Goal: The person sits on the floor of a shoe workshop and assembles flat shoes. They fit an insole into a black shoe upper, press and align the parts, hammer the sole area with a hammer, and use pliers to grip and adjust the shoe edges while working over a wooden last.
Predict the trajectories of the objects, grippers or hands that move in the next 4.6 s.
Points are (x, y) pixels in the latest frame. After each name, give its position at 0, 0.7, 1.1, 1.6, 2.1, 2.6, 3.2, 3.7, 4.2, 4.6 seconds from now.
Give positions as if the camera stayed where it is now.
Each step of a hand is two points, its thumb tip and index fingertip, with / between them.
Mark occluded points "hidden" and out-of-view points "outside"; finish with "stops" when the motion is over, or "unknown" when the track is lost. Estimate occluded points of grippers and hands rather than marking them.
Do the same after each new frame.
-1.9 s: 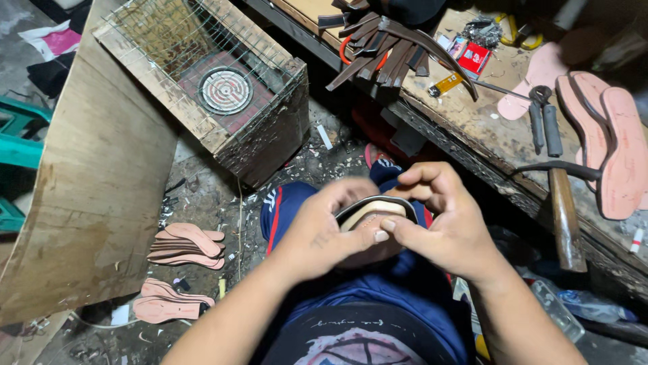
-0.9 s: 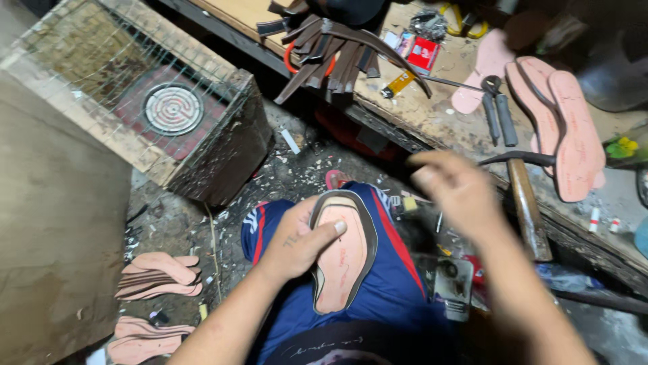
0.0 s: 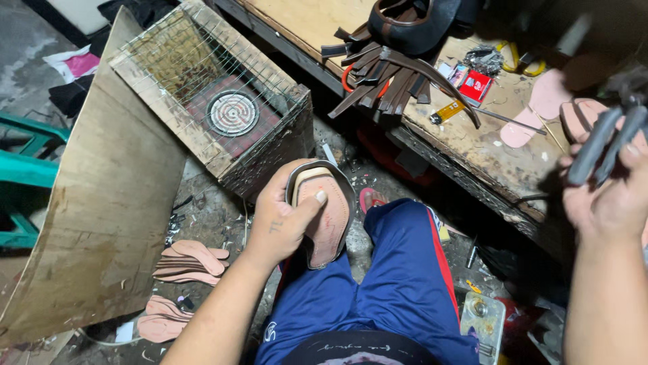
black shoe with pink insole on wooden last: (323, 214) (352, 250) (353, 259) (336, 242) (296, 224) (289, 236) (274, 241) (323, 247) (383, 279) (385, 271)
grey-handled pliers: (613, 137) (433, 297) (446, 314) (404, 276) (318, 231) (309, 254) (314, 269) (420, 326) stops
wooden-handled hammer: (533, 201) (533, 201) (533, 201) (533, 201) (533, 201) (533, 201) (533, 201) (533, 201) (544, 256) (471, 268)
left hand: (321, 197)/(316, 165) (389, 275)/(398, 246) (393, 302)/(407, 266) (367, 262)/(370, 235) (280, 217)/(286, 201) (268, 239)/(274, 209) (246, 224)/(241, 212) (305, 236)/(296, 207) (417, 240)/(422, 231) (416, 235)/(426, 232)
right hand: (621, 146)/(597, 131) (443, 329)/(421, 313) (458, 348)/(435, 328) (395, 298)/(412, 289) (311, 240)/(325, 228) (318, 281)/(331, 263) (332, 297)/(325, 258) (484, 306)/(498, 284) (504, 273)/(522, 261) (455, 280)/(472, 274)

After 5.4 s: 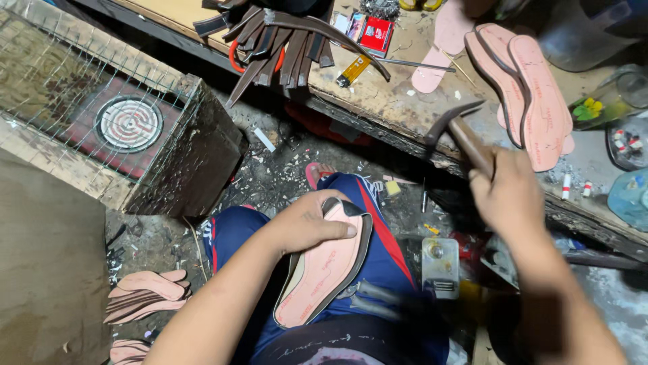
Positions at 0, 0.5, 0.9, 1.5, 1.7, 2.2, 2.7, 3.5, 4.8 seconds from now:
black shoe with pink insole on wooden last: (324, 264) (206, 247) (185, 288) (189, 311) (179, 294) (247, 264) (264, 259) (265, 256) (250, 263)
grey-handled pliers: (370, 298) (369, 293) (338, 294) (302, 316) (275, 287) (267, 261) (282, 299) (279, 274) (295, 273)
wooden-handled hammer: (474, 148) (487, 150) stops
left hand: (352, 233)/(354, 217) (210, 241)/(195, 215) (190, 297)/(191, 260) (205, 332)/(204, 295) (186, 303)/(177, 271) (200, 279)/(194, 261) (232, 283)/(237, 258) (228, 283)/(237, 259) (213, 286)/(204, 248)
right hand: (473, 176)/(490, 151) (381, 305)/(385, 267) (334, 330)/(310, 294) (292, 338)/(270, 330) (254, 317)/(256, 313) (268, 284)/(276, 267) (287, 318)/(279, 281) (282, 296)/(283, 276) (288, 294)/(284, 268)

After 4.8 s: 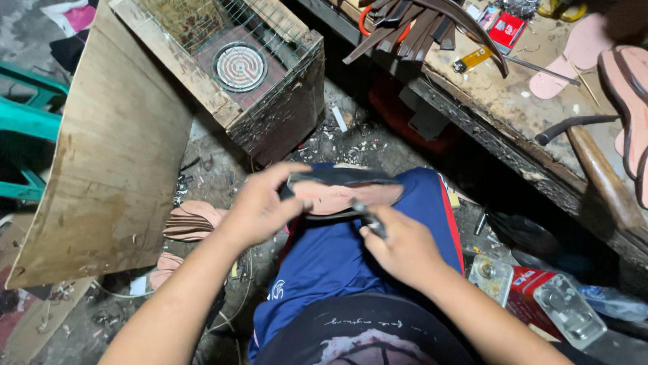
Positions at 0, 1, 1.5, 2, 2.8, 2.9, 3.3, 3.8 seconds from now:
black shoe with pink insole on wooden last: (342, 193) (410, 207) (404, 217) (406, 197) (419, 196) (419, 197) (414, 205) (406, 186)
grey-handled pliers: (371, 221) (455, 235) (454, 247) (431, 204) (447, 222) (450, 224) (474, 251) (461, 245)
left hand: (306, 201)/(308, 167) (428, 225)/(442, 183) (427, 240)/(447, 196) (417, 196)/(420, 163) (424, 190)/(421, 172) (423, 191)/(418, 173) (430, 201)/(434, 167) (387, 194)/(399, 185)
right hand: (365, 233)/(367, 210) (450, 255)/(459, 225) (452, 266)/(466, 250) (427, 213)/(441, 209) (443, 234)/(450, 218) (443, 233)/(453, 218) (451, 244)/(453, 233) (425, 254)/(436, 236)

